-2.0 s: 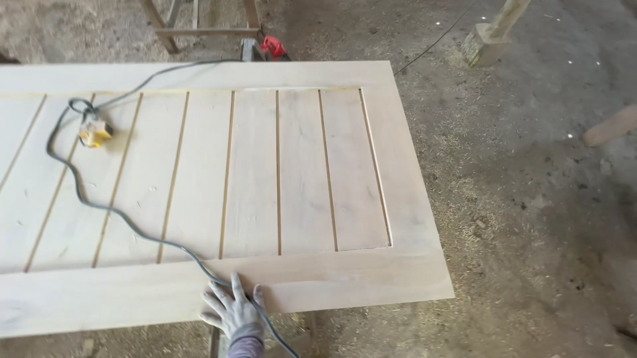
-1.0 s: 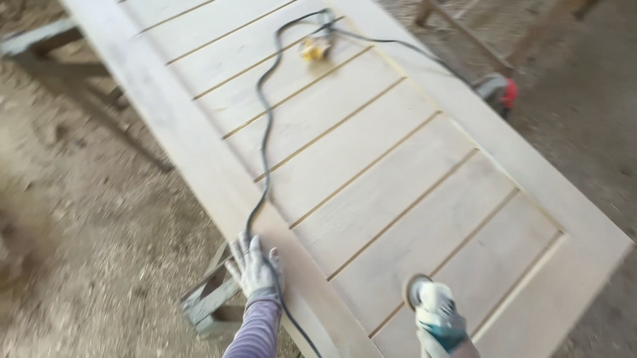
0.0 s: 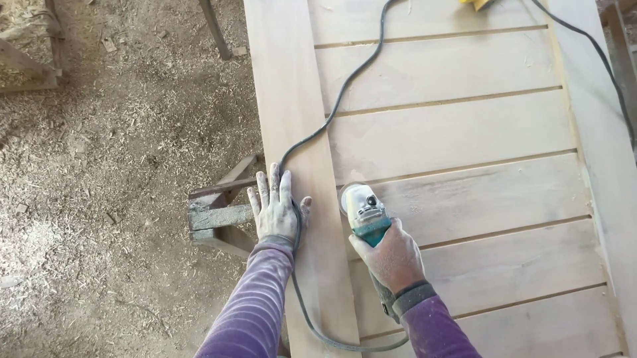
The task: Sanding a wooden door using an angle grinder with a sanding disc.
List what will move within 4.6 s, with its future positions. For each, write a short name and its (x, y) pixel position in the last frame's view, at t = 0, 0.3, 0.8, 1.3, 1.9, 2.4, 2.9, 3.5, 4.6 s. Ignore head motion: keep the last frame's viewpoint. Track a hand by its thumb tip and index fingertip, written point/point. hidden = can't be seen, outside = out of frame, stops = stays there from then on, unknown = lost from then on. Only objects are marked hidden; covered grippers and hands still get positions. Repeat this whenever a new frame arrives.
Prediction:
teal angle grinder with sanding disc: (373, 235) (378, 256) (410, 276) (430, 229) (372, 198) (435, 199) (475, 177) (397, 239) (491, 209)
left hand: (308, 199)/(285, 171) (307, 192)/(282, 165) (306, 184)/(280, 158) (309, 181)/(283, 154) (306, 183)/(280, 156) (301, 181)/(274, 155) (298, 186)/(269, 160) (309, 181)/(279, 156) (313, 188)/(296, 170)
right hand: (353, 238)/(384, 229) (358, 258)/(390, 251) (389, 277)/(418, 269) (410, 223)/(430, 217) (354, 201)/(381, 193) (413, 202)/(430, 188) (457, 171)/(471, 176) (386, 243)/(407, 229) (473, 200)/(480, 194)

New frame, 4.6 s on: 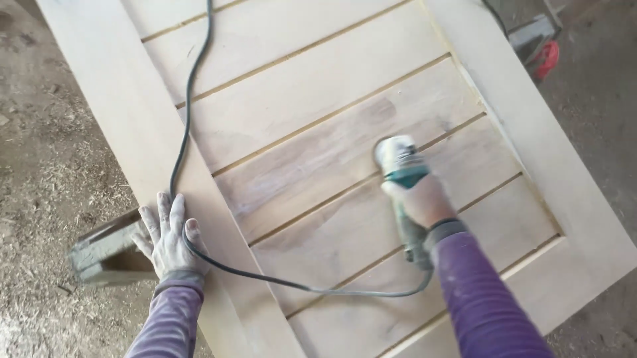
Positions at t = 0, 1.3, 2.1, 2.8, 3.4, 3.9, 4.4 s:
teal angle grinder with sanding disc: (407, 186) (336, 220) (316, 221) (417, 167) (266, 200) (281, 205) (346, 184)
left hand: (193, 209)/(178, 186) (194, 220)/(167, 195) (184, 219)/(155, 195) (189, 213)/(158, 186) (186, 213)/(151, 186) stops
right hand: (386, 180)/(396, 170) (316, 225)/(343, 208) (296, 237)/(321, 214) (395, 164)/(416, 163) (243, 210)/(280, 189) (259, 221)/(293, 197) (318, 194)/(342, 174)

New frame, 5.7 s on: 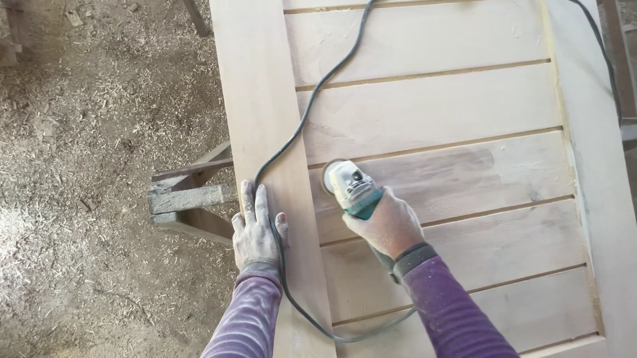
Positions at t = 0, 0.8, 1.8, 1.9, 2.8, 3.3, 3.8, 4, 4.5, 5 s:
teal angle grinder with sanding disc: (365, 207) (501, 276) (550, 314) (547, 317) (455, 297) (510, 285) (556, 270) (525, 269) (422, 268) (489, 266)
left hand: (279, 218)/(259, 186) (290, 216)/(270, 179) (289, 237)/(251, 206) (288, 236)/(249, 206) (280, 236)/(241, 213) (283, 238)/(243, 217) (275, 243)/(237, 227) (270, 241)/(231, 225) (279, 236)/(244, 216) (281, 240)/(246, 219)
right hand: (347, 215)/(374, 203) (486, 264)/(497, 265) (538, 300)/(543, 310) (536, 302)/(539, 311) (441, 299)/(455, 292) (494, 286)/(508, 275) (541, 261)/(551, 261) (511, 260)/(520, 254) (415, 279)/(432, 266) (472, 270)/(487, 260)

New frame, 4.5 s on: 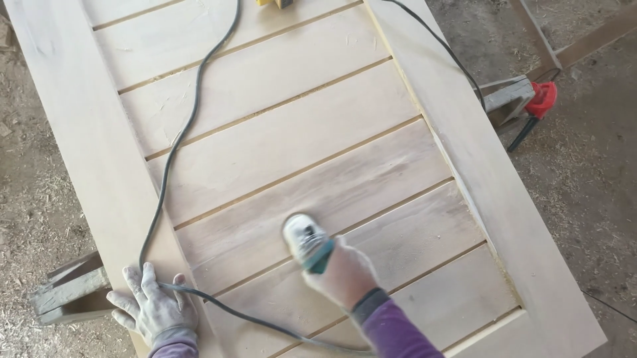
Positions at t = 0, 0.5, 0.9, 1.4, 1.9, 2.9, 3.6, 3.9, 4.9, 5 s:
teal angle grinder with sanding disc: (318, 258) (383, 232) (418, 215) (404, 203) (300, 242) (425, 179) (343, 204) (287, 251) (406, 239) (380, 249)
left hand: (183, 273)/(148, 266) (189, 276)/(155, 268) (169, 275)/(132, 272) (167, 299)/(134, 301) (156, 300)/(116, 299) (164, 278)/(121, 277) (166, 254)/(131, 238) (179, 245)/(148, 228) (149, 261)/(117, 250) (147, 267)/(116, 255)
right hand: (309, 271)/(331, 252) (364, 243)/(385, 227) (396, 217)/(413, 208) (384, 203)/(402, 194) (294, 252)/(312, 231) (404, 178)/(426, 179) (327, 211)/(348, 197) (284, 263)/(306, 242) (386, 234)/(407, 228) (354, 248)/(375, 238)

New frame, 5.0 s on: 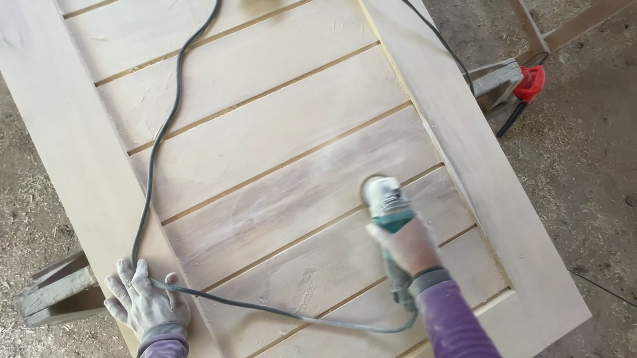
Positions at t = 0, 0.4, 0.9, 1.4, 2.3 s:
teal angle grinder with sanding disc: (393, 227) (283, 275) (383, 216) (275, 278) (236, 273)
left hand: (173, 272)/(142, 265) (176, 286)/(148, 278) (149, 317)/(118, 311) (115, 325)/(133, 300) (166, 256)/(153, 239)
right hand: (369, 229)/(387, 218) (281, 291)/(300, 263) (355, 223)/(373, 210) (250, 291)/(281, 266) (214, 288)/(247, 262)

